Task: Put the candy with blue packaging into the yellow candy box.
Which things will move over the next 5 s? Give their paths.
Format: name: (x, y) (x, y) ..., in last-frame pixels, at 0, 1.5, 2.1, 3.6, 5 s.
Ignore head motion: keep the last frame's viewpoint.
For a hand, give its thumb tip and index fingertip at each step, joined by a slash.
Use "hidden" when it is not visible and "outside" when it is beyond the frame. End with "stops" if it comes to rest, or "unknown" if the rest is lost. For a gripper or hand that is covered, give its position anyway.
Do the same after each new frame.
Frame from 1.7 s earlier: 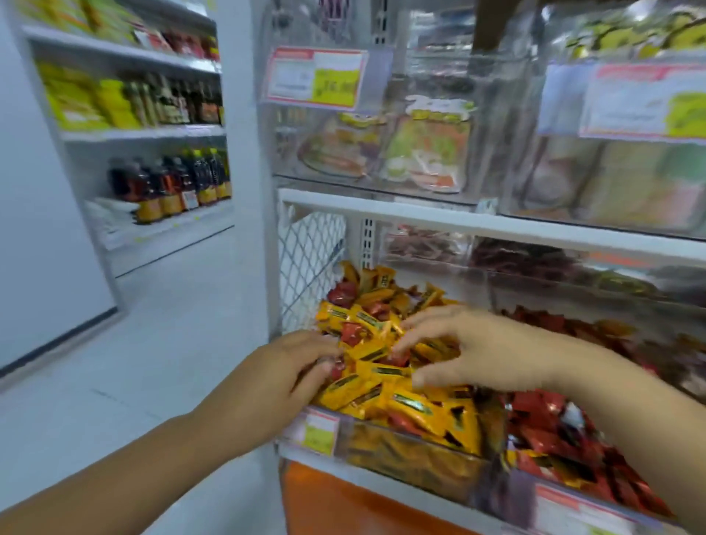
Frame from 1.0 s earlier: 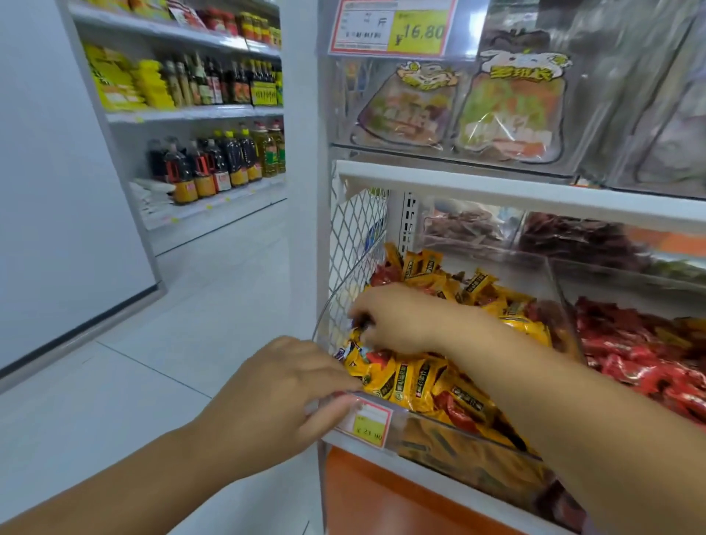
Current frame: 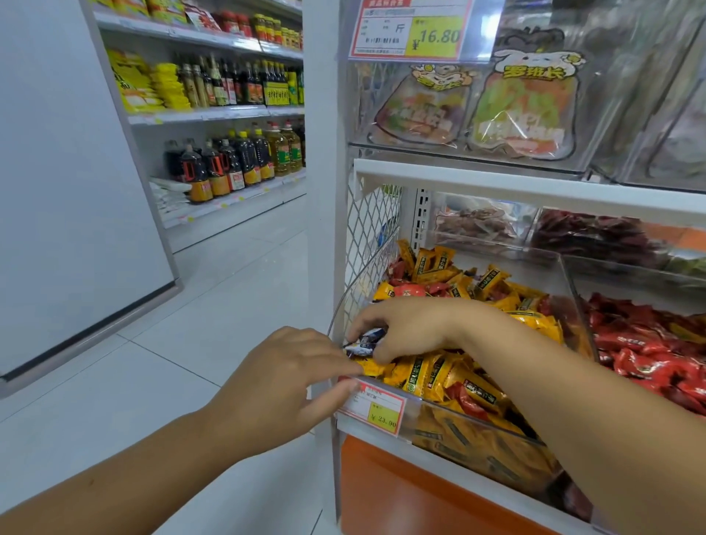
blue and white wrapped candy: hidden (513, 300) (488, 323) (680, 315) hidden
blue and white wrapped candy: (364, 344) (451, 321) (422, 309) (605, 312) hidden
left hand: (361, 380)/(368, 374) (469, 334)/(470, 301) (441, 307)/(443, 309) (583, 308)/(572, 325) (425, 358)/(438, 334)
right hand: (373, 357)/(343, 340) (489, 325)/(474, 307) (474, 335)/(452, 318) (665, 308)/(655, 300) (497, 354)/(471, 329)

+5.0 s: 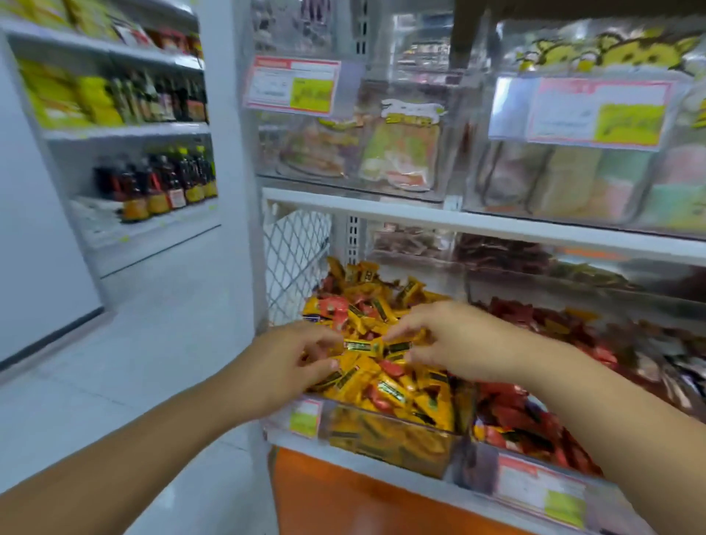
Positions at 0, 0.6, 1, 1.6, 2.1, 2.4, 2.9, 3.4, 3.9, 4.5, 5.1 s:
red wrapped candy: (393, 368) (402, 337) (435, 334) hidden hidden hidden hidden hidden hidden hidden hidden
bunch of red wrapped candies: (334, 307) (334, 307) (334, 307) (334, 307) (330, 307) (326, 314) (383, 280) (346, 304) (359, 294) (400, 289) (400, 285)
red wrapped candy: hidden hidden hidden hidden hidden hidden hidden hidden (334, 309) (334, 292) (334, 291)
left hand: (339, 364)/(351, 341) (373, 390)/(378, 389) (416, 327)/(419, 331) (405, 335)/(414, 319) (320, 350)/(328, 315) (322, 351)/(325, 306) (331, 328)/(328, 287) (333, 313)/(331, 270) (328, 304)/(333, 284) (338, 297)/(333, 295) (341, 298)/(346, 285)
right hand: (399, 355)/(379, 335) (400, 347)/(381, 340) (429, 343)/(415, 323) (506, 295)/(500, 293) (333, 317)/(321, 291) (333, 327)/(325, 312) (371, 292)/(365, 290) (348, 314)/(334, 299) (358, 301)/(353, 293) (394, 294)/(391, 290) (391, 290)/(389, 285)

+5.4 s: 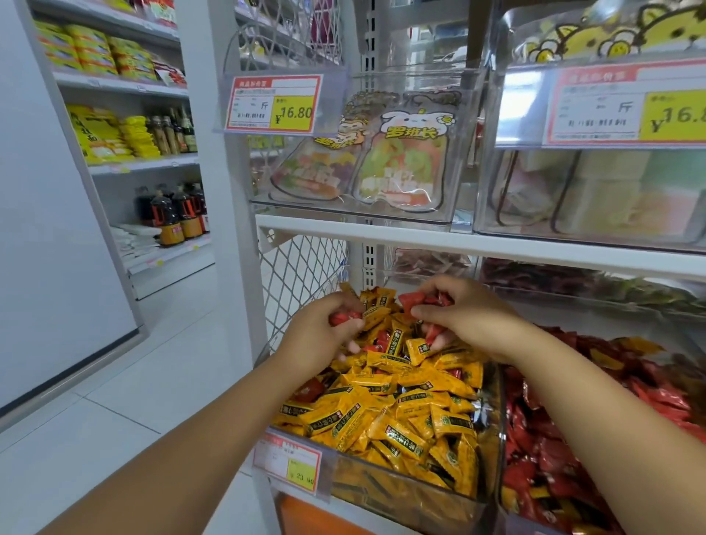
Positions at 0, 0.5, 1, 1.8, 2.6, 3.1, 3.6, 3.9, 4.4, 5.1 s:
bunch of red wrapped candies: (424, 302) (596, 331) hidden hidden hidden hidden hidden hidden hidden hidden
red wrapped candy: (344, 318) (518, 335) hidden hidden hidden hidden hidden hidden hidden hidden
bunch of blue wrapped candies: hidden hidden hidden (326, 339) (327, 337) (342, 361) (342, 360) (337, 362) (338, 358) (339, 353)
blue and white wrapped candy: hidden hidden hidden hidden hidden hidden hidden (388, 361) (394, 365) (364, 382)
blue and white wrapped candy: hidden hidden hidden hidden hidden (377, 344) (388, 342) (424, 331) (436, 338) (374, 400)
left hand: (360, 321)/(364, 308) (542, 352)/(544, 320) (385, 350)/(400, 326) (314, 422)/(320, 418) (312, 406)/(318, 364) (365, 374)/(368, 325) (356, 368)/(360, 346) (351, 367)/(348, 358) (399, 365)/(395, 344) (375, 357)/(380, 347)
right hand: (412, 311)/(408, 300) (566, 341)/(559, 328) (475, 333)/(455, 326) (310, 360)/(335, 308) (315, 348)/(318, 338) (347, 362)/(341, 353) (367, 352)/(360, 347) (398, 352)/(397, 354) (425, 350)/(419, 320) (372, 346)/(371, 324)

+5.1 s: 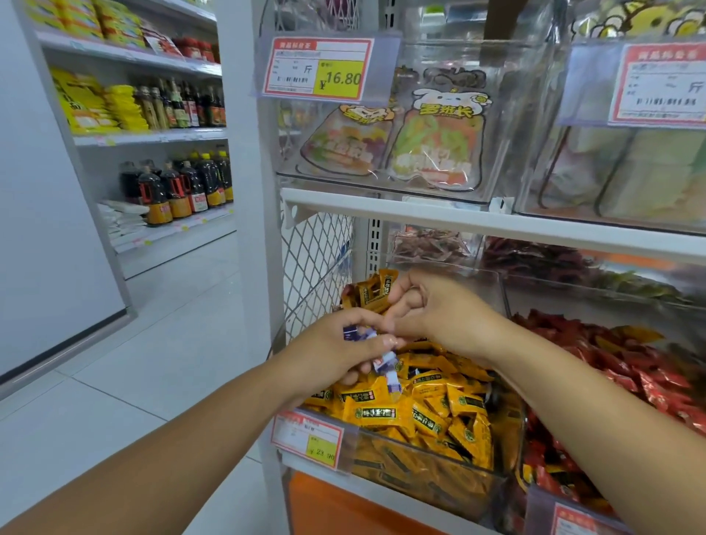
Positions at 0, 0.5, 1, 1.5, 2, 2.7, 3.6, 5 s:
bunch of blue wrapped candies: (356, 333) (341, 331) (344, 329) (334, 351) (330, 346) (320, 338) (329, 346) (323, 361)
blue and white wrapped candy: (392, 379) (392, 374) (372, 350) hidden hidden hidden hidden hidden
red wrapped candy: hidden (386, 330) (386, 330) (391, 345) (394, 345) (390, 337) (383, 369) (391, 344)
left hand: (393, 337)/(397, 328) (364, 320)/(367, 328) (372, 321)/(359, 336) (353, 340)/(361, 332) (345, 339)/(357, 327) (336, 330)/(353, 319) (344, 340)/(363, 328) (347, 352)/(362, 337)
right hand: (389, 327)/(389, 305) (392, 384)/(372, 368) (391, 322)/(384, 321) (390, 360)/(379, 329) (388, 360)/(394, 352) (385, 339)/(385, 326) (369, 391)/(376, 375) (378, 356)/(378, 346)

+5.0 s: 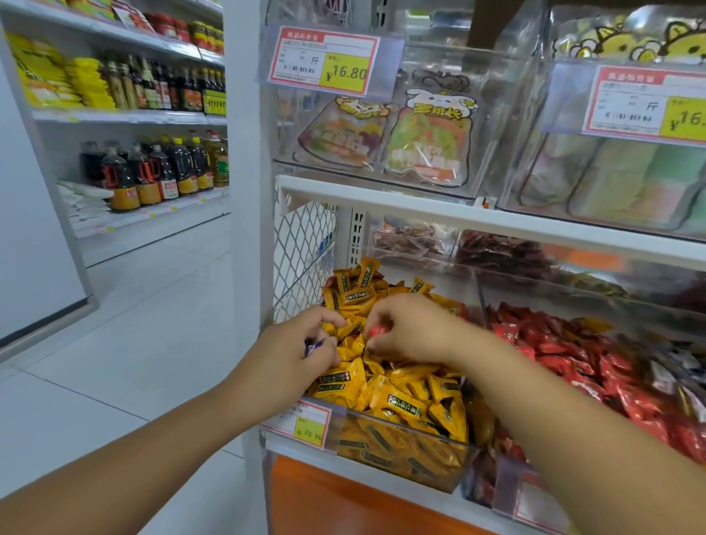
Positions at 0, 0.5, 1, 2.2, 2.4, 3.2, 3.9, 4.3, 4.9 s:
bunch of blue wrapped candies: (313, 346) (317, 343) (318, 347) (318, 346) (318, 343) (325, 332) (331, 337) stops
blue and white wrapped candy: hidden (388, 346) (388, 346) (390, 357) (380, 343) (349, 329) hidden hidden hidden
red wrapped candy: hidden (423, 360) (423, 360) (406, 328) (403, 323) hidden hidden hidden hidden
left hand: (336, 338)/(352, 324) (342, 334)/(357, 320) (340, 339)/(354, 323) (348, 340)/(354, 325) (356, 341)/(359, 325) (347, 329)/(364, 313) (363, 335)/(347, 352) stops
right hand: (364, 343)/(364, 334) (479, 318)/(469, 309) (404, 334)/(380, 322) (382, 373)/(370, 343) (381, 344)/(372, 321) (382, 381)/(381, 367) (456, 375)/(422, 347) (393, 326)/(387, 296) (423, 373)/(413, 372)

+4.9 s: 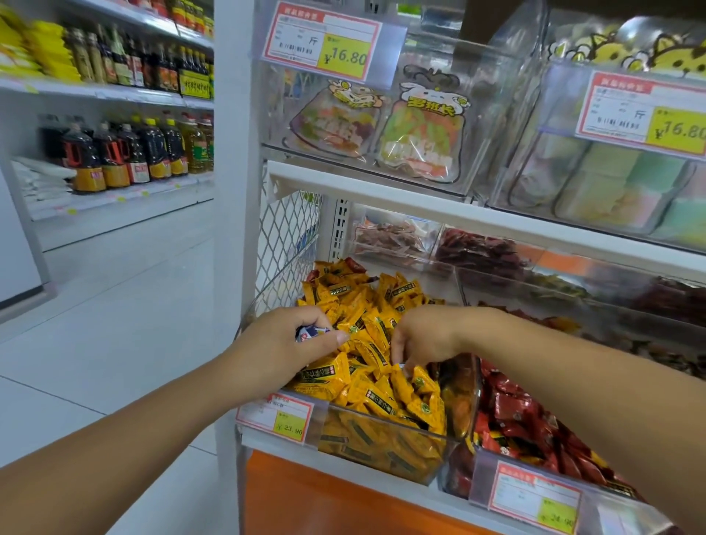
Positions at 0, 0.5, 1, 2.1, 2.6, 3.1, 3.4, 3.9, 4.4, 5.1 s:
bunch of blue wrapped candies: (310, 333) (312, 333) (316, 332) (645, 342) hidden hidden hidden hidden hidden hidden
blue and white wrapped candy: hidden (436, 368) (431, 374) outside hidden hidden hidden hidden hidden hidden
left hand: (348, 330)/(330, 346) (347, 329)/(331, 345) (349, 329)/(331, 343) (703, 369)/(674, 341) (682, 359)/(697, 309) (498, 312)/(506, 279) (341, 337)/(353, 311) (337, 331)/(352, 293) (335, 334)/(351, 297) (345, 339)/(353, 301)
right hand: (404, 368)/(394, 367) (437, 361)/(419, 363) (432, 381)/(420, 365) outside/(693, 331) outside (620, 318)/(603, 310) (441, 306)/(423, 306) (438, 363)/(407, 327) (428, 308)/(414, 274) (429, 328)/(429, 326)

